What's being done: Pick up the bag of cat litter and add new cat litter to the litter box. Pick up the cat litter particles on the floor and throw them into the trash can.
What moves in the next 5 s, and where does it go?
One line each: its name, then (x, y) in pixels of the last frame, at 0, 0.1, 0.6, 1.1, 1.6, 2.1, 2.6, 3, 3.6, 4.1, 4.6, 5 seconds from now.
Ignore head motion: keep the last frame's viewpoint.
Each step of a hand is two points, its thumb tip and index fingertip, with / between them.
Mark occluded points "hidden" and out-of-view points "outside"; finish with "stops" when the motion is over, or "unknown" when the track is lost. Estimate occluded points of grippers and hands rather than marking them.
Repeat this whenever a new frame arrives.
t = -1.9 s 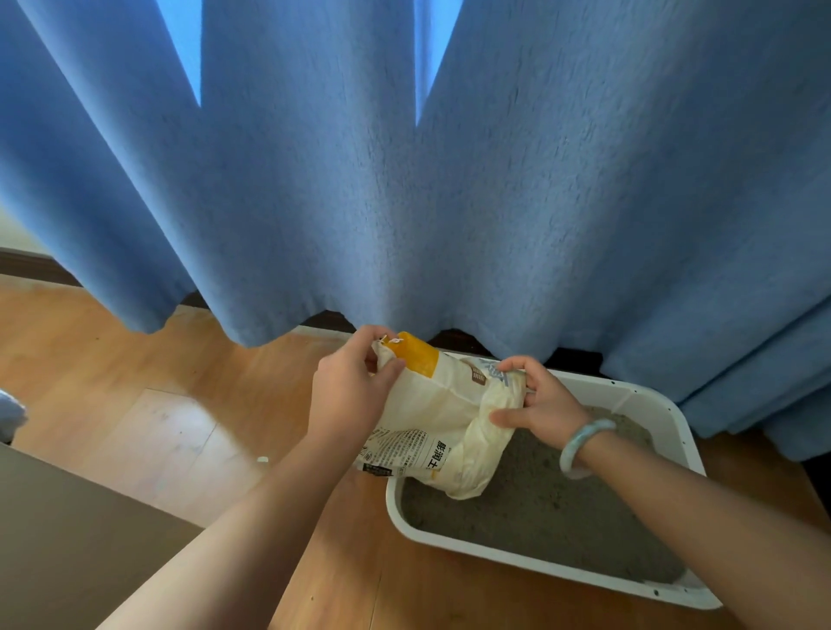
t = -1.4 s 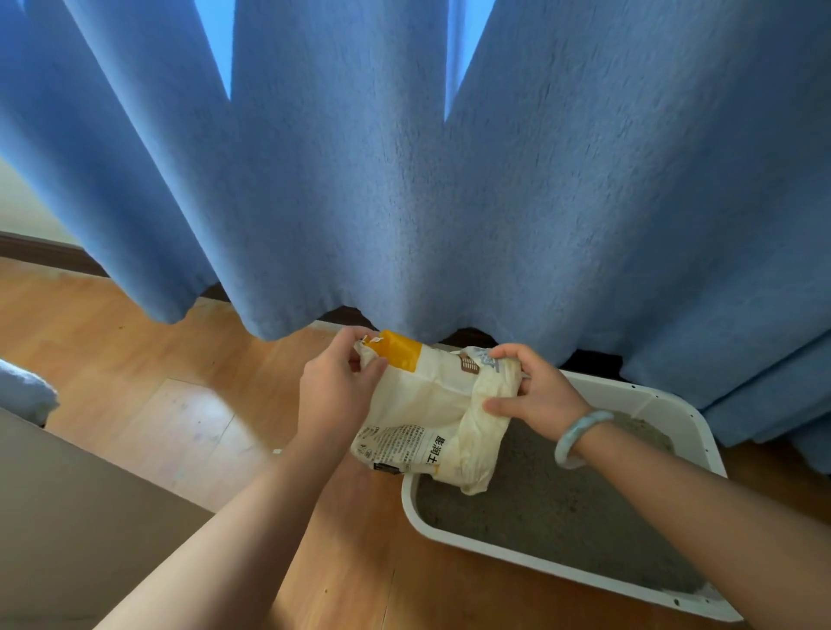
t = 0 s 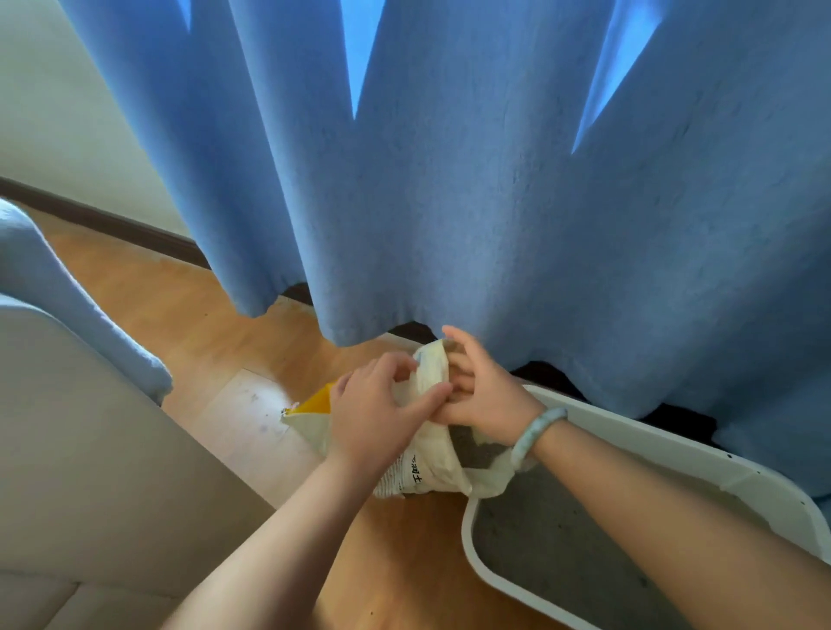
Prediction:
cream and yellow cat litter bag: (418, 448) (409, 455) (383, 450) (377, 444) (390, 398) (416, 410) (406, 411) stops
left hand: (448, 378)/(420, 367) (449, 389)/(404, 370) (360, 381)/(356, 378) (363, 381)/(339, 375) (326, 372)/(333, 350) (374, 395)/(369, 371) (467, 421)/(449, 381) (550, 482)/(551, 456) (705, 622)/(700, 585) outside/(727, 629) outside outside
right hand: (423, 414)/(441, 328) (407, 429)/(423, 326) (431, 427)/(422, 397) (398, 467)/(396, 407) (445, 397)/(412, 365) (443, 401)/(441, 359) (501, 445)/(494, 400) (655, 541)/(658, 495) outside outside outside outside

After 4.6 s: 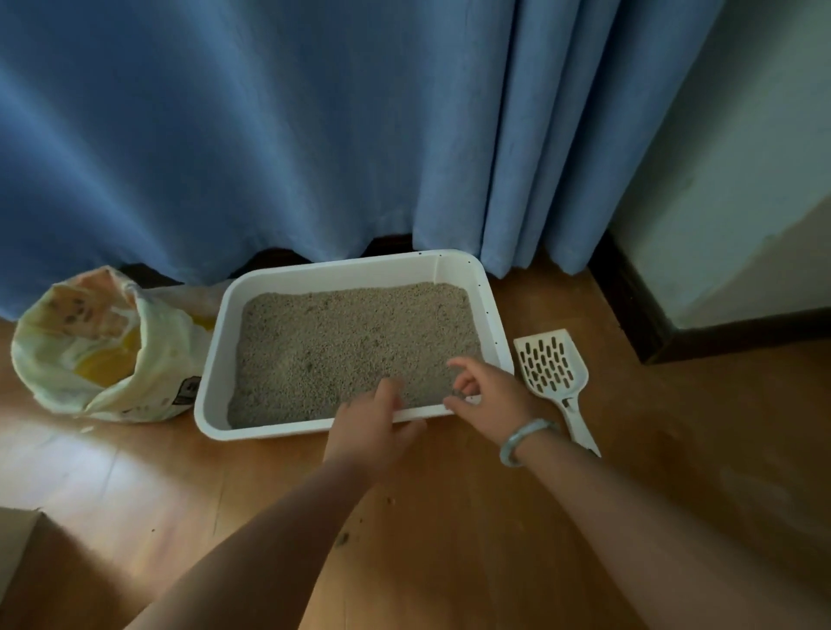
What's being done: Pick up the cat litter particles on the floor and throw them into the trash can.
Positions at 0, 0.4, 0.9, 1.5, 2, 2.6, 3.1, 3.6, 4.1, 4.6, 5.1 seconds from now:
small bunch of grey litter particles: (343, 539) (343, 539) hidden hidden hidden (263, 549) (254, 523) (272, 527) (243, 539) (220, 545) (233, 541)
left hand: (422, 417)/(404, 375) (393, 458)/(385, 399) (335, 516)/(330, 452) (288, 505)/(295, 485) (255, 482)/(294, 489) (246, 495)/(287, 505) (263, 497)/(268, 510) (261, 490)/(300, 497) (234, 505)/(267, 507) (220, 507)/(238, 511) (217, 503)/(260, 506)
right hand: (443, 397)/(443, 359) (446, 440)/(446, 407) (393, 497)/(399, 455) (332, 537)/(339, 512) (321, 555)/(334, 549) (245, 537)/(250, 520) (373, 452)/(382, 421) (354, 461)/(359, 455) (320, 492)/(325, 478) (302, 498)/(302, 494) (288, 502)/(290, 500)

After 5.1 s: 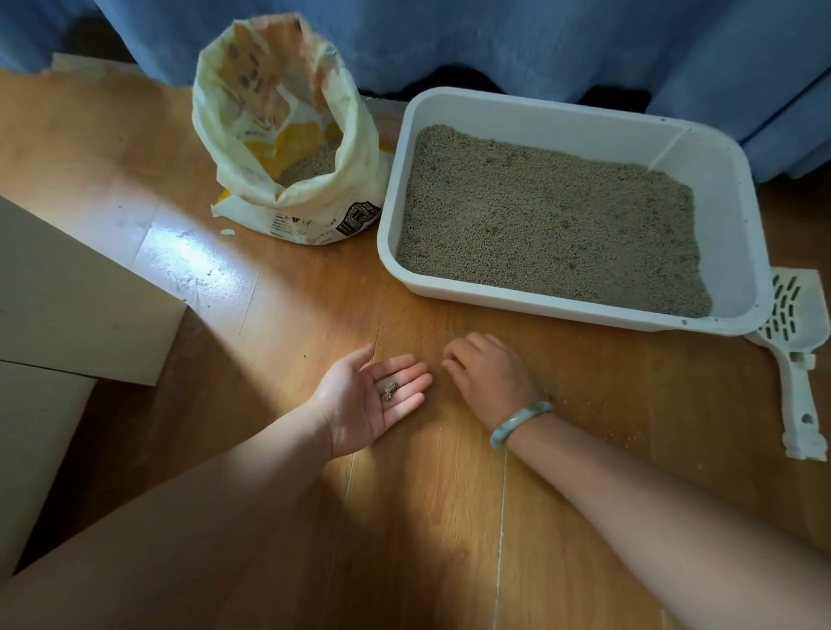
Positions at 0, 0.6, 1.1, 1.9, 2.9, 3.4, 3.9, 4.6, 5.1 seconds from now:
small bunch of grey litter particles: (388, 390) (419, 391) (445, 395) (438, 398) (420, 388) (433, 395) (425, 392) (415, 388) (411, 387)
left hand: (377, 348)/(419, 365) (414, 353)/(456, 370) (438, 347)/(482, 375) (427, 345)/(477, 379) (406, 333)/(455, 363) (410, 326)/(470, 373) (413, 334)/(473, 381) (393, 324)/(454, 366) (390, 322)/(449, 364)
right hand: (447, 369)/(451, 368) (550, 386)/(548, 374) (548, 409)/(543, 399) (539, 381)/(530, 372) (513, 401)/(512, 397) (524, 410)/(514, 407) (436, 403)/(424, 390) (513, 396)/(512, 396) (501, 391)/(504, 392)

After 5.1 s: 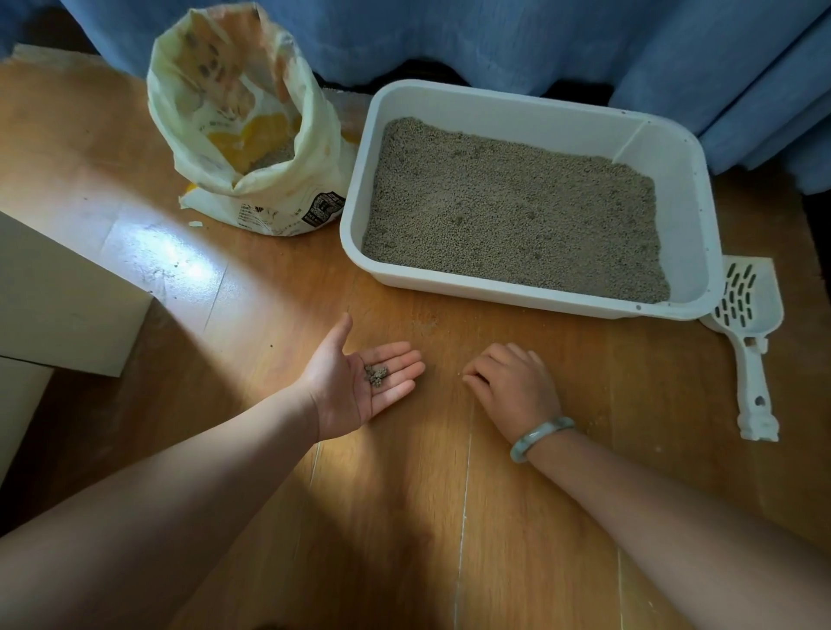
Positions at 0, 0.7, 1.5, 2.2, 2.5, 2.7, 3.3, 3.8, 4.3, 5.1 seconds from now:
small bunch of grey litter particles: (375, 374) (380, 377) (416, 385) (418, 381) (421, 381) (423, 383) (439, 397) (447, 396) (468, 400) (480, 397)
left hand: (354, 311)/(414, 352) (359, 313)/(418, 354) (404, 321)/(457, 366) (404, 320)/(457, 363) (405, 320)/(458, 363) (408, 321)/(461, 364) (429, 332)/(479, 380) (439, 330)/(488, 382) (463, 333)/(507, 386) (478, 333)/(519, 387)
right hand: (467, 379)/(469, 379) (461, 375)/(464, 375) (511, 386)/(508, 386) (525, 395)/(526, 395) (517, 385)/(520, 388) (514, 385)/(516, 388) (487, 380)/(480, 395) (594, 417)/(591, 411) (595, 430)/(587, 425) (585, 425)/(588, 431)

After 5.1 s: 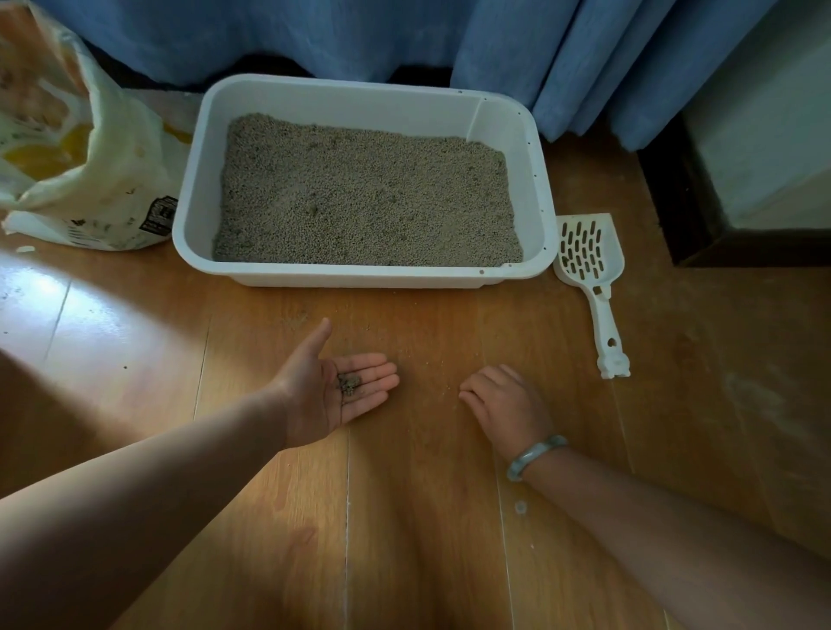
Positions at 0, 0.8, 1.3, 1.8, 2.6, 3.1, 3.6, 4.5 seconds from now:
small bunch of grey litter particles: (348, 382) (364, 392) (358, 392) (360, 388) (371, 395) (367, 390) (367, 391) (355, 389)
left hand: (335, 319)/(389, 366) (352, 327)/(406, 375) (347, 329)/(400, 375) (348, 326)/(401, 370) (360, 331)/(411, 377) (355, 326)/(407, 372) (355, 327)/(405, 371) (341, 327)/(393, 370)
right hand: (462, 392)/(465, 397) (441, 370)/(447, 381) (437, 383)/(434, 386) (484, 404)/(484, 395) (438, 384)/(440, 390) (465, 359)/(460, 358) (478, 352)/(478, 358) (450, 386)/(454, 390)

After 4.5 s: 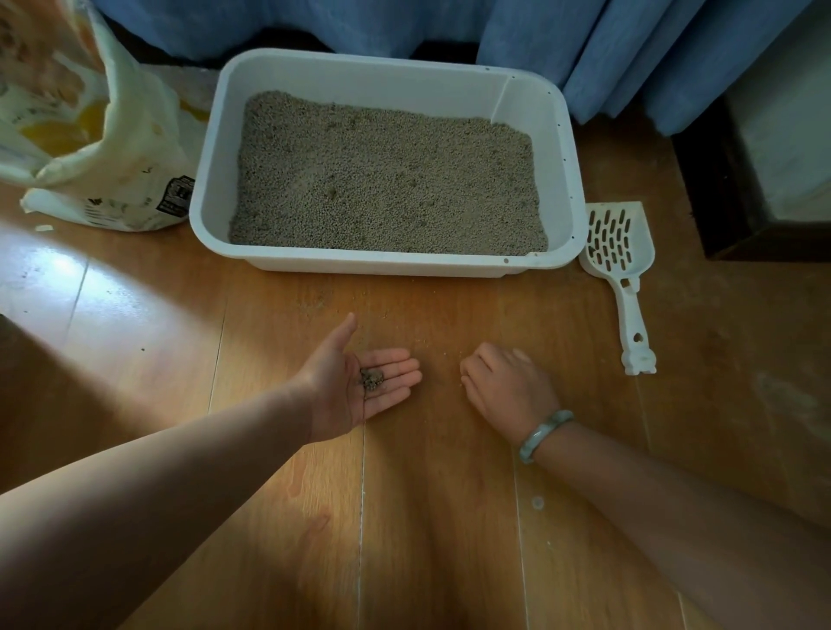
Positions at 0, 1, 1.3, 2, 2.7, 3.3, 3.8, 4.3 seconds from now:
small bunch of grey litter particles: (371, 378) (364, 378) (369, 379) (361, 379) (348, 376) (342, 365) (293, 206) hidden
left hand: (359, 315)/(411, 360) (353, 315)/(405, 360) (354, 314)/(408, 359) (348, 315)/(400, 360) (333, 313)/(387, 358) (312, 290)/(389, 329) (170, 113)/(329, 135) unknown
right hand: (468, 378)/(471, 382) (478, 384)/(479, 374) (461, 383)/(463, 386) (461, 358)/(466, 362) (448, 358)/(457, 361) (335, 340)/(329, 342) (373, 129)/(357, 128) unknown

